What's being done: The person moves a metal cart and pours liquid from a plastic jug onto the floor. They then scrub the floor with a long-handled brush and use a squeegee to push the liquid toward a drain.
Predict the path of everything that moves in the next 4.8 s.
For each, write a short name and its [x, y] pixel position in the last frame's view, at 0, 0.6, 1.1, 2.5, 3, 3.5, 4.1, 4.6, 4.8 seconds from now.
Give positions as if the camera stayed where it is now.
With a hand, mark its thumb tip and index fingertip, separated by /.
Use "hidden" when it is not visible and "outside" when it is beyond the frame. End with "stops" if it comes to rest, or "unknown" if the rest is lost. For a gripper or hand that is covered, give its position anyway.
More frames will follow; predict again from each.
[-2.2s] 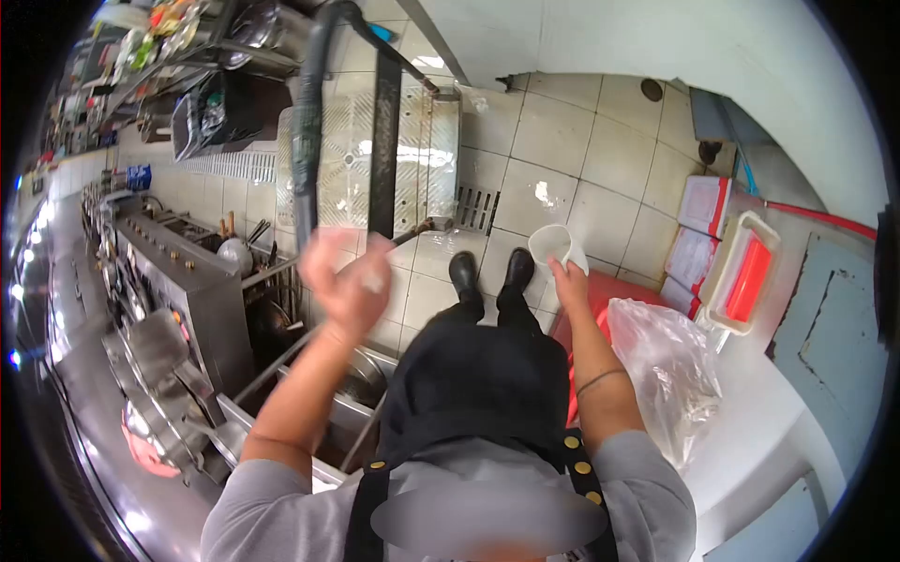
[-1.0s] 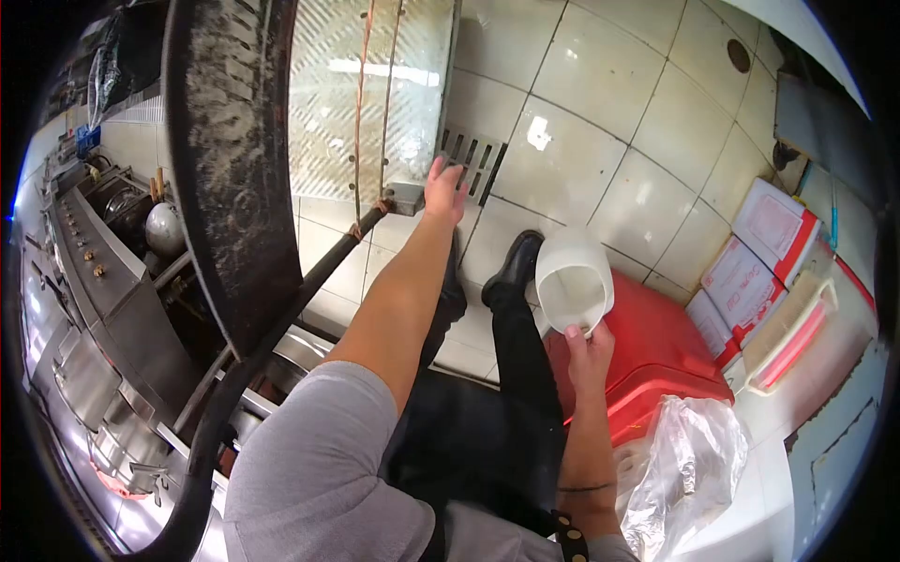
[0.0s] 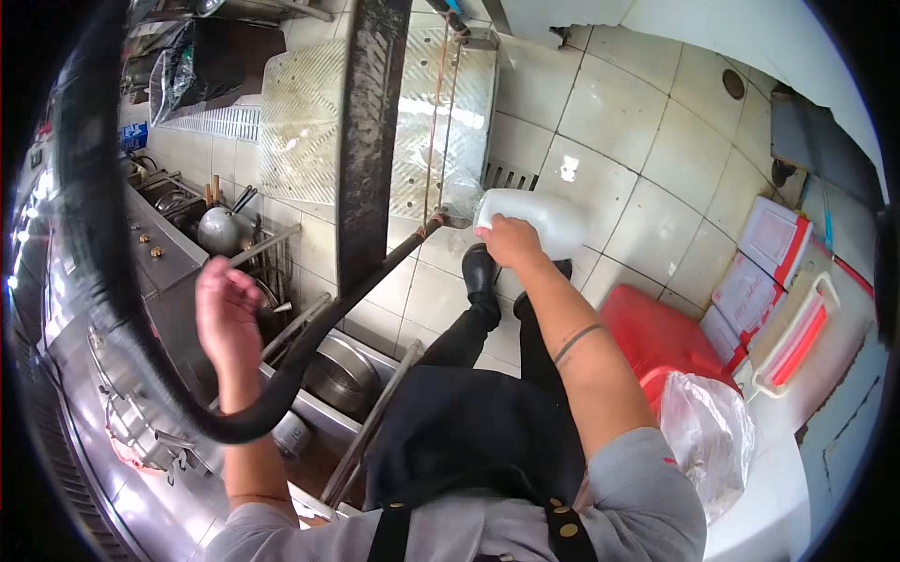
metal platform cart with black handle: [377, 133] [365, 123] [368, 109] [313, 129] [291, 151] [276, 156] [280, 151] [289, 159] [294, 159]
white plastic jug: [534, 222] [553, 162] [542, 100] [646, 260] [507, 195] [627, 301] [558, 203] [568, 285] [642, 373]
left hand: [211, 280]/[225, 260] [255, 419]/[172, 350] [260, 442]/[167, 372] [294, 437]/[201, 351] [291, 439]/[183, 353] [285, 439]/[160, 353] [294, 430]/[196, 351] [221, 363]/[168, 308] [194, 325]/[158, 275]
right hand: [480, 232]/[500, 233] [513, 151]/[530, 158] [520, 85]/[532, 94] [576, 222]/[596, 225] [473, 213]/[494, 208] [577, 251]/[595, 244] [493, 192]/[515, 188] [563, 348]/[580, 347] [641, 460]/[638, 439]

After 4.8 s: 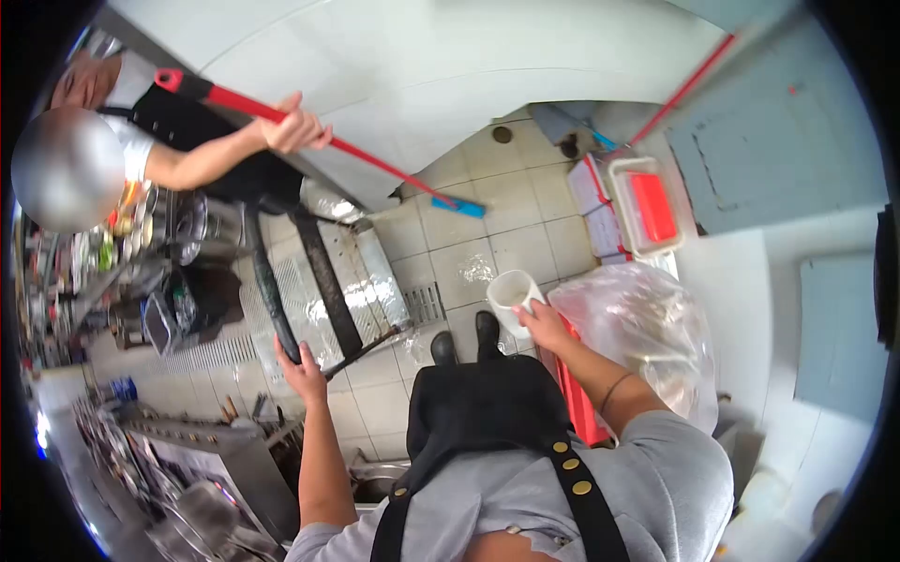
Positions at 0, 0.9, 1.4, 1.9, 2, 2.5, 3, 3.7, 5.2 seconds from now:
metal platform cart with black handle: [316, 295] [355, 291] stops
white plastic jug: [516, 301] [699, 538] [747, 513] [722, 533] [701, 548] [632, 537] [622, 529] stops
red-handled floor brush with blue head: [345, 146] [345, 146] [345, 146] [345, 146] [345, 146] [345, 146] [345, 146] [345, 146] [685, 189]
left hand: [302, 346]/[279, 337] [324, 232]/[315, 196] [538, 241]/[553, 203] [531, 313]/[538, 286] [533, 325]/[541, 300] [535, 352]/[548, 331] [606, 391]/[615, 357] [583, 240]/[593, 220] [685, 195]/[670, 194]
right hand: [514, 310]/[523, 315] [712, 558]/[702, 548] [759, 521]/[759, 518] [721, 546]/[716, 546] [698, 558]/[694, 558] [639, 543]/[636, 538] outside [647, 532]/[638, 540] [750, 283]/[766, 281]

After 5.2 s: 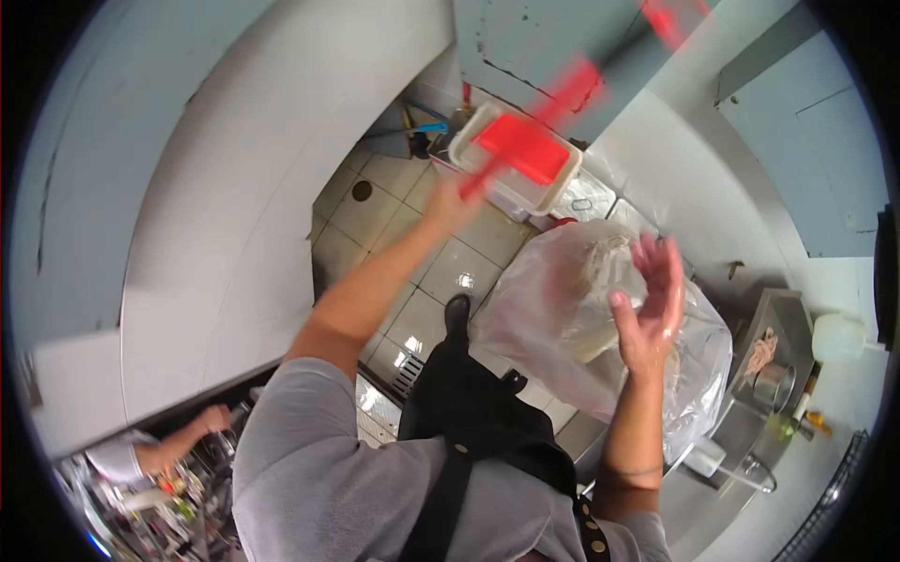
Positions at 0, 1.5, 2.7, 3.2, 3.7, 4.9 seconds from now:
red-handled floor brush with blue head: [513, 140] [531, 278] [389, 286] [415, 320] [455, 305] [470, 358]
left hand: [489, 185]/[478, 193] [544, 303]/[550, 297] [371, 261]/[369, 256] [401, 294]/[409, 277] [434, 277]/[427, 273] [461, 317]/[447, 319]
right hand: [618, 284]/[655, 244] [741, 463]/[711, 414] [431, 287]/[439, 289] [463, 340]/[474, 336] [506, 392]/[506, 394] outside/[470, 542]

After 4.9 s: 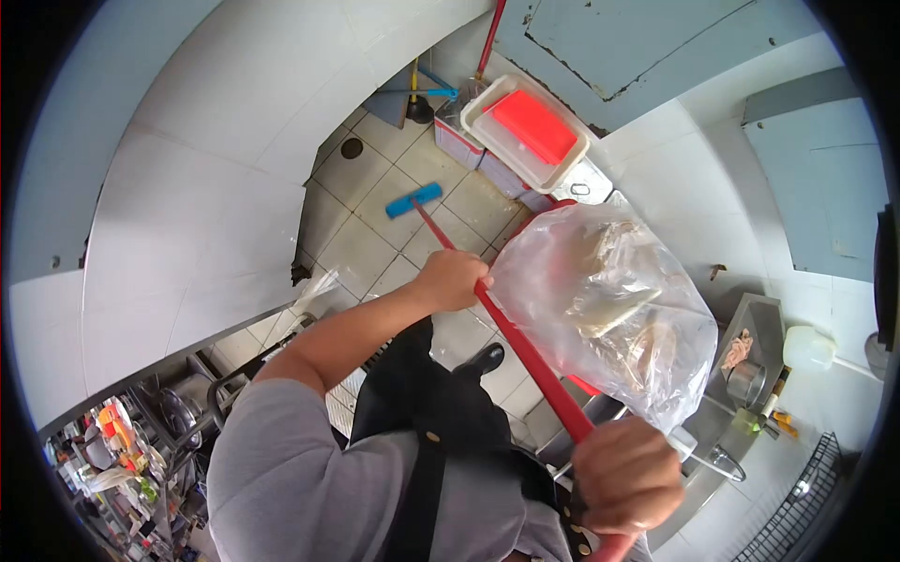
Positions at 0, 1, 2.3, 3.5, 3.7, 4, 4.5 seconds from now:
red-handled floor brush with blue head: [503, 323] [515, 408] [397, 436] [468, 474] [446, 519] [402, 439] [544, 353]
left hand: [490, 280]/[472, 281] [529, 331]/[511, 331] [398, 361]/[396, 365] [500, 388]/[487, 390] [487, 448]/[469, 450] [403, 351]/[395, 357] [498, 313]/[490, 308]
right hand: [586, 553]/[597, 509] outside/[564, 557] outside outside outside outside [667, 492]/[662, 477]

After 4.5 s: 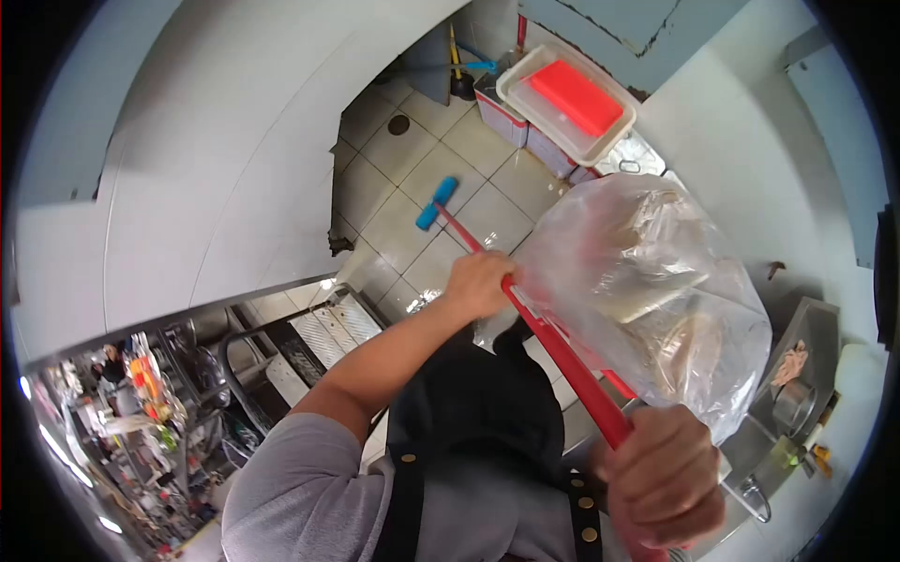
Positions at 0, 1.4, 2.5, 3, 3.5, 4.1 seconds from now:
red-handled floor brush with blue head: [532, 320] [426, 129] [474, 103] [310, 86] [292, 154] [291, 145]
grey broom handle with blue grip: [450, 66] [450, 66] [450, 66] [450, 66] [438, 65] [404, 83]
left hand: [508, 282]/[500, 274] [406, 103]/[395, 105] [441, 106]/[426, 111] [349, 93]/[345, 100] [286, 135]/[274, 130] [291, 130]/[284, 124]
right hand: [639, 556]/[641, 528] [455, 161]/[471, 166] [568, 89]/[552, 88] [459, 67]/[472, 69] [469, 48]/[470, 53] [404, 77]/[410, 84]

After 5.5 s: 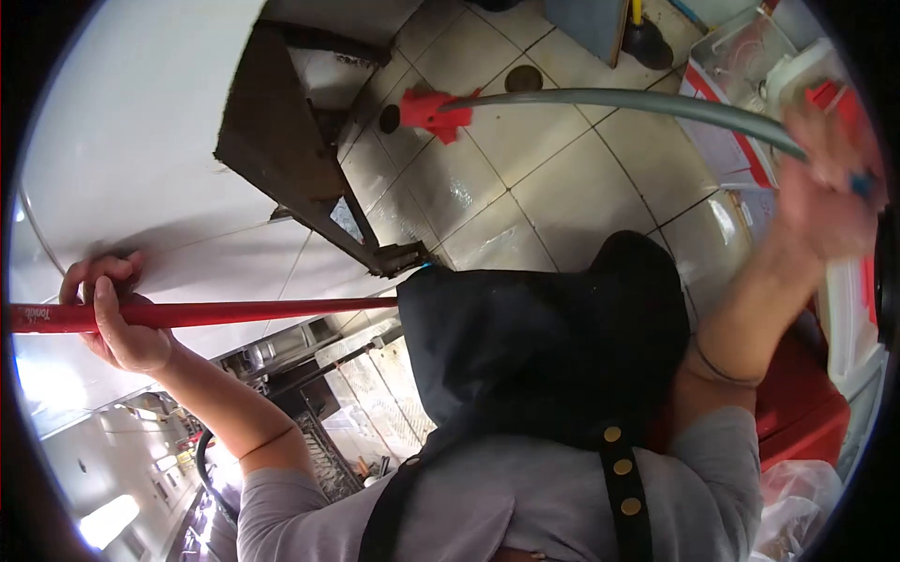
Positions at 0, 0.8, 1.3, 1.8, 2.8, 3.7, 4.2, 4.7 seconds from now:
red-handled floor brush with blue head: [176, 315] [169, 314] [155, 314] [119, 303] [120, 302] hidden outside outside
grey broom handle with blue grip: [647, 101] [664, 24] hidden hidden hidden hidden hidden hidden
left hand: [101, 285]/[89, 258] [101, 284]/[87, 259] [104, 280]/[90, 255] [114, 274]/[105, 254] [117, 266]/[113, 252] unknown

